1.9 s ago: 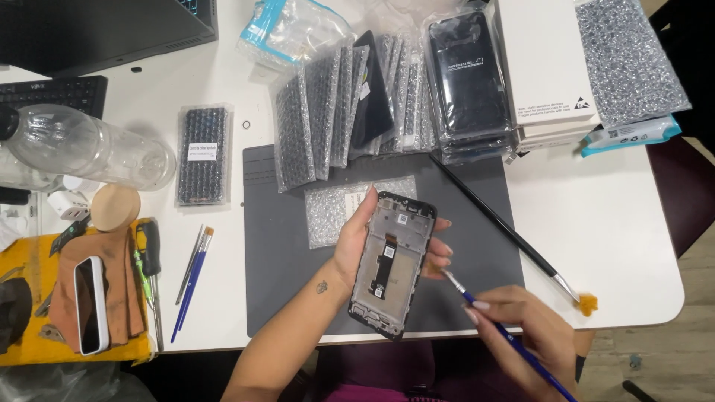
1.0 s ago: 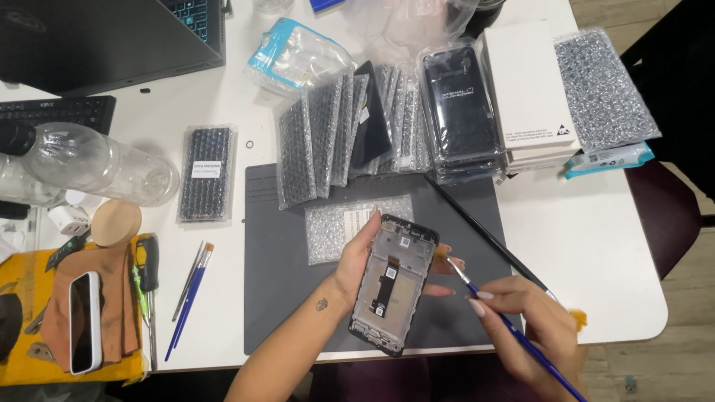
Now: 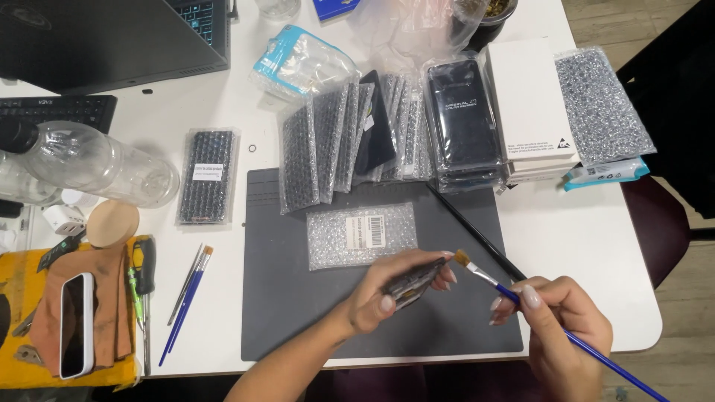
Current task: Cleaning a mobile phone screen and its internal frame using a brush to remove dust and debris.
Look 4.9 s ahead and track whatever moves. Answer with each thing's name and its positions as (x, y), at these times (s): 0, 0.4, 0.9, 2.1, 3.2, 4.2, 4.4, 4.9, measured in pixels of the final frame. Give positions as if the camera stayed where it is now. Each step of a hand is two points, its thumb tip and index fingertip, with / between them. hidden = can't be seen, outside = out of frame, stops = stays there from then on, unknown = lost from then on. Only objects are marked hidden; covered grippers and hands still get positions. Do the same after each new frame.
phone screen assembly with metal frame: (413, 284) (417, 298) (424, 308) (429, 312) (413, 279) (517, 260) (530, 248) (462, 259)
blue-handled brush: (553, 324) (569, 342) (567, 356) (566, 348) (522, 259) stops
bubble-wrap sleeve with barcode label: (362, 234) (362, 234) (362, 234) (362, 234) (362, 234) (395, 257) (414, 271) (404, 273)
left hand: (388, 301)/(448, 258) (397, 326)/(454, 275) (408, 343)/(464, 283) (432, 378)/(457, 275) (385, 269)/(409, 208) (430, 284)/(415, 211) (445, 306)/(437, 228) (442, 300)/(415, 223)
right hand: (527, 292)/(524, 313) (533, 309)/(525, 334) (543, 342)/(536, 370) (545, 339)/(540, 332) (397, 327)/(436, 252) (498, 278)/(493, 255) (491, 266)/(504, 245) (458, 282)/(442, 249)

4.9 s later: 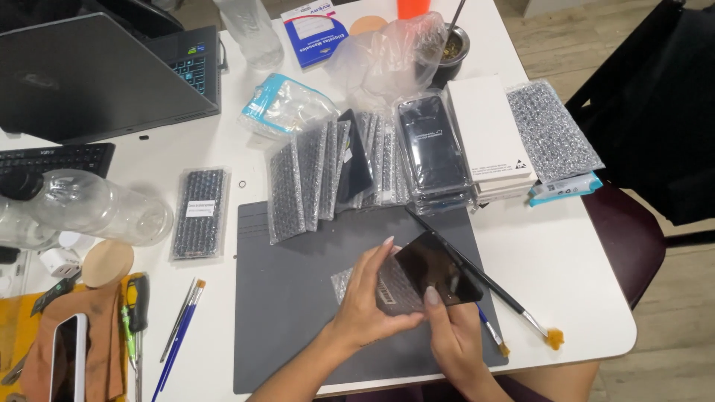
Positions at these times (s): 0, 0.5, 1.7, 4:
phone screen assembly with metal frame: (433, 271) (401, 277) hidden hidden
bubble-wrap sleeve with barcode label: (380, 287) (372, 297) (362, 303) (172, 236)
plain bubble-wrap sleeve: (284, 190) (284, 190) (284, 190) (336, 145)
left hand: (421, 313)/(389, 242) (416, 321)/(351, 250) (402, 321)/(356, 248) (352, 172)/(309, 126)
right hand: (431, 292)/(416, 264) (388, 327)/(445, 257) (414, 272)/(406, 256) unknown

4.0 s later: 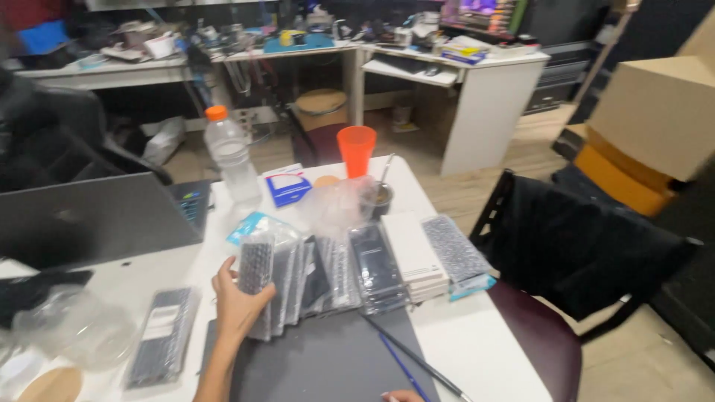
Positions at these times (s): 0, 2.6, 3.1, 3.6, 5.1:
large black-handled brush: (416, 358) (416, 358) (416, 358) (416, 358) (390, 347)
cracked black phone screen assembly: hidden hidden hidden (342, 381) (305, 382)
plain bubble-wrap sleeve: (256, 274) (247, 379) stops

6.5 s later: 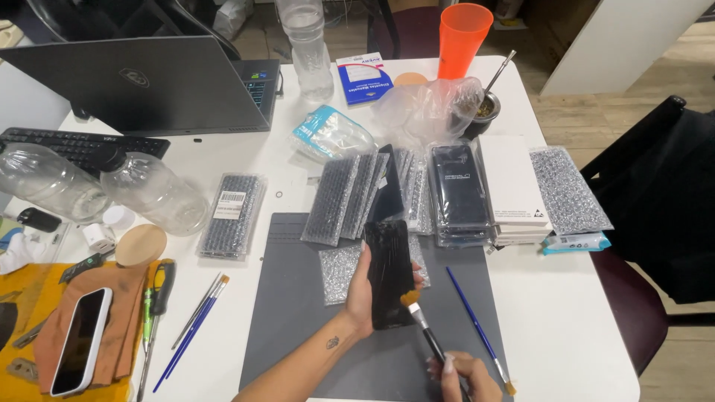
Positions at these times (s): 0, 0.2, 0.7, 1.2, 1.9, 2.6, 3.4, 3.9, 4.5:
large black-handled brush: (436, 347) (423, 341) (399, 363) (403, 343) (415, 285) (408, 263) (405, 238) (412, 270) (424, 291)
cracked black phone screen assembly: (391, 274) (387, 271) (388, 268) (389, 273) (393, 277) (397, 288) (403, 302) (402, 307) (400, 309)
left hand: (363, 243)/(417, 269) (360, 244)/(411, 261) (361, 243)/(412, 256) (361, 250)/(414, 246) (366, 249)/(419, 257) (373, 254)/(426, 264) (381, 261)/(437, 284) (381, 258)/(440, 294) (388, 259)/(440, 301)
right hand: (450, 361)/(442, 368) (438, 373)/(430, 384) (415, 387)/(410, 398) (416, 381)/(421, 381) (430, 352)/(428, 359) (439, 330)/(436, 339) (437, 304)/(438, 313) (457, 323)/(463, 337) (465, 328)/(466, 338)

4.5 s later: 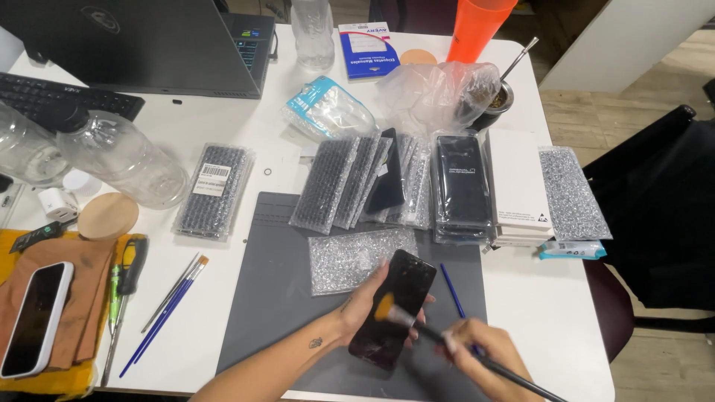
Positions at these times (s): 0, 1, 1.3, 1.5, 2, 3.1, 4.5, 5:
large black-handled brush: (464, 347) (511, 336) (492, 356) (504, 355) (494, 355) (428, 387) (456, 337) (433, 370)
cracked black phone screen assembly: (392, 309) (392, 313) (392, 312) (391, 311) (390, 307) (382, 289) (393, 311) (389, 302)
left hand: (383, 256)/(433, 303) (393, 260)/(432, 315) (391, 257)/(431, 313) (391, 258)/(431, 309) (387, 255)/(430, 307) (358, 242)/(418, 273) (379, 261)/(430, 297) (375, 256)/(424, 285)
right hand: (459, 336)/(458, 344) (480, 329)/(485, 346) (483, 341)/(491, 360) (488, 343)/(492, 363) (462, 345)/(472, 362) (438, 374)/(446, 394) (453, 327)/(454, 345) (446, 355)/(441, 370)

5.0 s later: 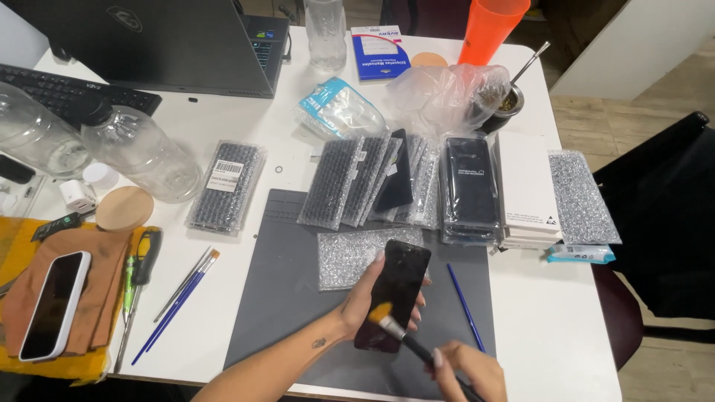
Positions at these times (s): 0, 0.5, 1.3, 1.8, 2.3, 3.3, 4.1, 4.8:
large black-handled brush: (436, 363) (452, 334) (425, 332) (431, 336) (439, 343) (410, 384) (420, 384) (419, 388)
cracked black phone screen assembly: (393, 296) (408, 293) (388, 302) (388, 303) (388, 299) (381, 283) (372, 281) (375, 282)
left hand: (380, 250)/(428, 280) (406, 273)/(407, 261) (363, 252)/(418, 294) (366, 252)/(416, 292) (365, 259)/(384, 265) (354, 246)/(407, 261) (337, 235)/(388, 228) (345, 237)/(396, 243)
right hand: (449, 348)/(443, 363) (425, 342)/(441, 330) (428, 337)/(430, 344) (439, 340)/(436, 356) (450, 352)/(443, 370) (427, 388)/outside (435, 389)/outside (434, 391)/outside

